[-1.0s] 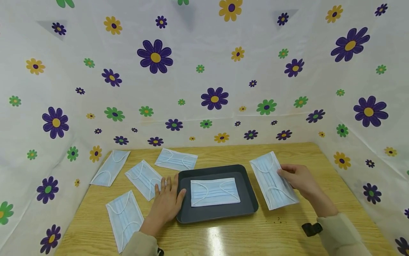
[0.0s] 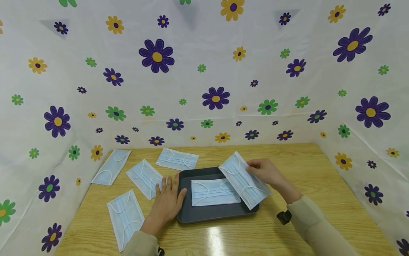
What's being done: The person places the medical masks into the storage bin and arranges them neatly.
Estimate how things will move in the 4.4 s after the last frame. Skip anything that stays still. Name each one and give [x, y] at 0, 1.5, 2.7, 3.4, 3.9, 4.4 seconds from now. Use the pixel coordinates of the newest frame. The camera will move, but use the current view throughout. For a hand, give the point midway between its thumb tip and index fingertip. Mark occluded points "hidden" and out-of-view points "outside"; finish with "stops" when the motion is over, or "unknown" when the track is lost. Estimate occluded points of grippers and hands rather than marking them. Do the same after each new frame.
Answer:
light blue medical mask: [244, 181] [223, 188] [215, 191] stops
right hand: [246, 166] [216, 174] [208, 178] [208, 176] [210, 172] [227, 160]

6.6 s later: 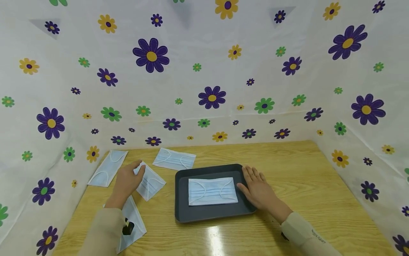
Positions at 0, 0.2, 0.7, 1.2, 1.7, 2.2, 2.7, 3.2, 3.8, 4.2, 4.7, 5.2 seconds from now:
light blue medical mask: [146, 180] [146, 179] [146, 180] [147, 179] [146, 177] [149, 179] [153, 180] [150, 175] [147, 173] [150, 174] [165, 178] [179, 181]
left hand: [146, 162] [141, 162] [138, 162] [138, 168] [132, 175] [135, 169] [141, 173] [137, 171] [133, 169] [138, 170] [150, 170] [165, 172]

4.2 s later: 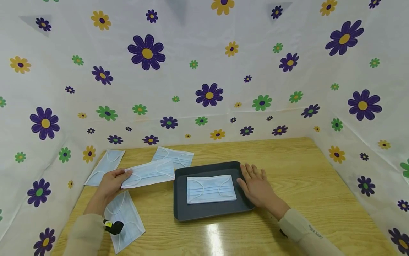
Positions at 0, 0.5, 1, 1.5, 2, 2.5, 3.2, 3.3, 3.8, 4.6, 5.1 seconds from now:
light blue medical mask: [148, 174] [163, 177] [177, 179] [191, 184] [200, 188] [205, 188] [207, 188] [209, 187] [208, 187] [204, 183] [211, 184]
left hand: [136, 170] [148, 169] [163, 171] [176, 174] [185, 177] [189, 176] [189, 177] [190, 176] [187, 177] [186, 173] [193, 175]

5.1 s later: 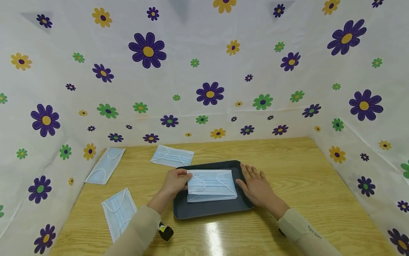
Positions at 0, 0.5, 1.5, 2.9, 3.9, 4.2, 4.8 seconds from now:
left hand: [193, 173] [195, 175] [191, 174] [185, 170] [151, 176] [142, 180] [125, 188]

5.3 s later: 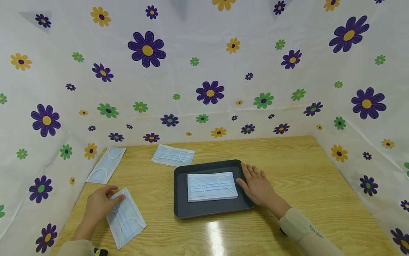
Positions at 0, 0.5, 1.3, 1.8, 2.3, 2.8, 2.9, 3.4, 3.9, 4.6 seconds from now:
light blue medical mask: [125, 217] [127, 216] [139, 197] [141, 196] [141, 194] [140, 190] [140, 189] [143, 183] [158, 178] [181, 179]
left hand: [124, 190] [125, 191] [119, 189] [125, 189] [126, 185] [126, 184] [127, 184] [131, 180] [144, 173] [167, 171]

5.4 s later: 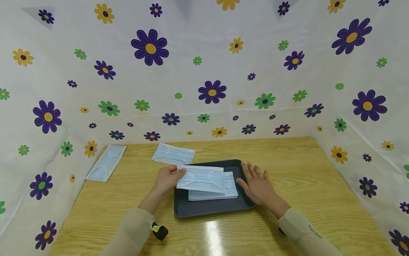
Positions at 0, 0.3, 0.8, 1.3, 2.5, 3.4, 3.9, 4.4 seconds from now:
light blue medical mask: [201, 178] [207, 180] [210, 182] stops

